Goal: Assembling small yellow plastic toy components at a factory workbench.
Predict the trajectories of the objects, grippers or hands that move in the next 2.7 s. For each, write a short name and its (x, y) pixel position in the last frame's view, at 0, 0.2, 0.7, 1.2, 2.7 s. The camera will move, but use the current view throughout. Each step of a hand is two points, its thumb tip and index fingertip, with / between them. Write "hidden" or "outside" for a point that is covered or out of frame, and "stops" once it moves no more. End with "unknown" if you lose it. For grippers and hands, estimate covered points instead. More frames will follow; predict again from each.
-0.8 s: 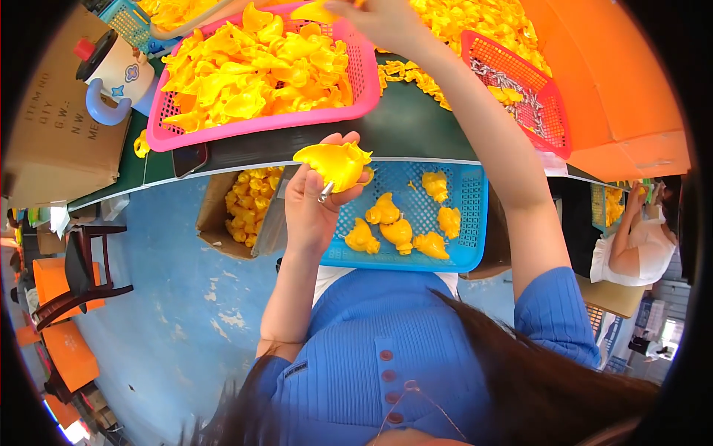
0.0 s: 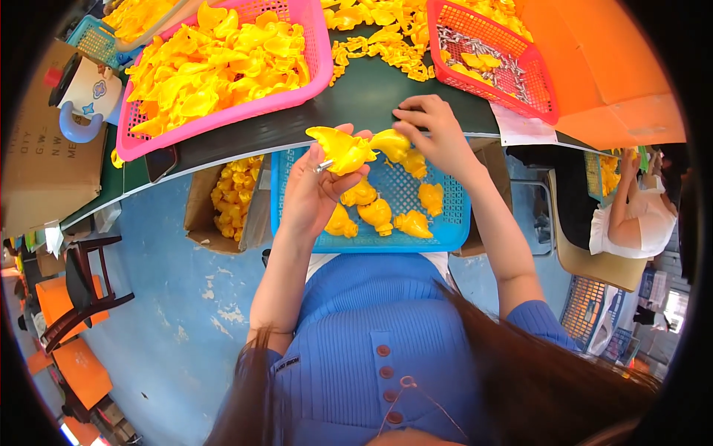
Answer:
yellow toy shell half with metal pin: (343, 151) (340, 150) (339, 148) (347, 163) (353, 162)
yellow plastic toy shell half: (391, 143) (381, 117) (381, 102) (351, 137) (357, 145)
left hand: (311, 142)/(346, 129) (310, 142)/(344, 128) (310, 141)/(344, 126) (327, 151)/(354, 141) (333, 153)/(357, 144)
right hand: (401, 128)/(399, 114) (399, 100)/(404, 99) (386, 118)/(383, 89) (362, 167)/(356, 120) (360, 176)/(355, 134)

